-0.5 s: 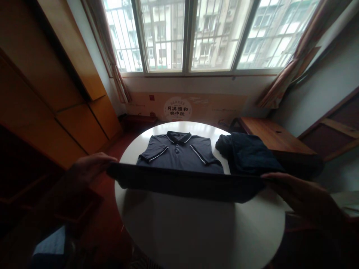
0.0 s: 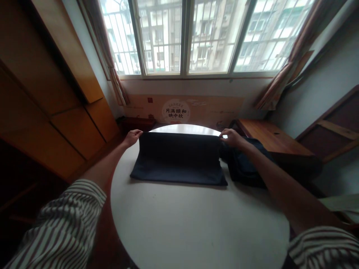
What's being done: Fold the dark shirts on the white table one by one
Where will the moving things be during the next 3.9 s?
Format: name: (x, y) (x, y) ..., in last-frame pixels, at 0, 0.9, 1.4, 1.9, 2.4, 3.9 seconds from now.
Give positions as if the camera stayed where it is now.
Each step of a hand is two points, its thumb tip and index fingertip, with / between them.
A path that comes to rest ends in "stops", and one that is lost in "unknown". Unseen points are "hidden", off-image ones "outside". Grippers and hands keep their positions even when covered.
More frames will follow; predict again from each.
dark gray polo shirt: (179, 158) (179, 159) (179, 157) (179, 154) (178, 159) (188, 186)
left hand: (145, 133)/(143, 134) (156, 136)/(153, 136) (154, 134)/(153, 132) (146, 173)/(152, 169) (135, 175)/(147, 172) (160, 166)/(164, 158)
right hand: (220, 139)/(218, 138) (212, 139)/(211, 138) (207, 139)/(206, 137) (215, 181)/(210, 175) (226, 183)/(218, 183) (186, 158)/(180, 157)

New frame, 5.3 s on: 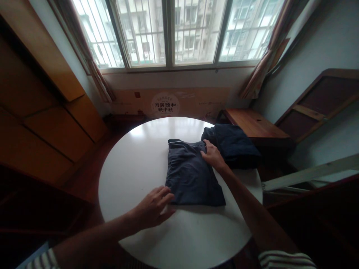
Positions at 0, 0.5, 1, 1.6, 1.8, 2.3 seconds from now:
left hand: (175, 209)/(175, 202) (167, 204)/(164, 198) (165, 204)/(165, 202) (166, 212)/(166, 215) (174, 210)/(172, 204) (186, 216)/(193, 200)
right hand: (201, 152)/(203, 140) (206, 186)/(215, 161) (196, 159)/(195, 158) (173, 144)/(172, 142) (166, 146)/(165, 140) (163, 148)/(163, 144)

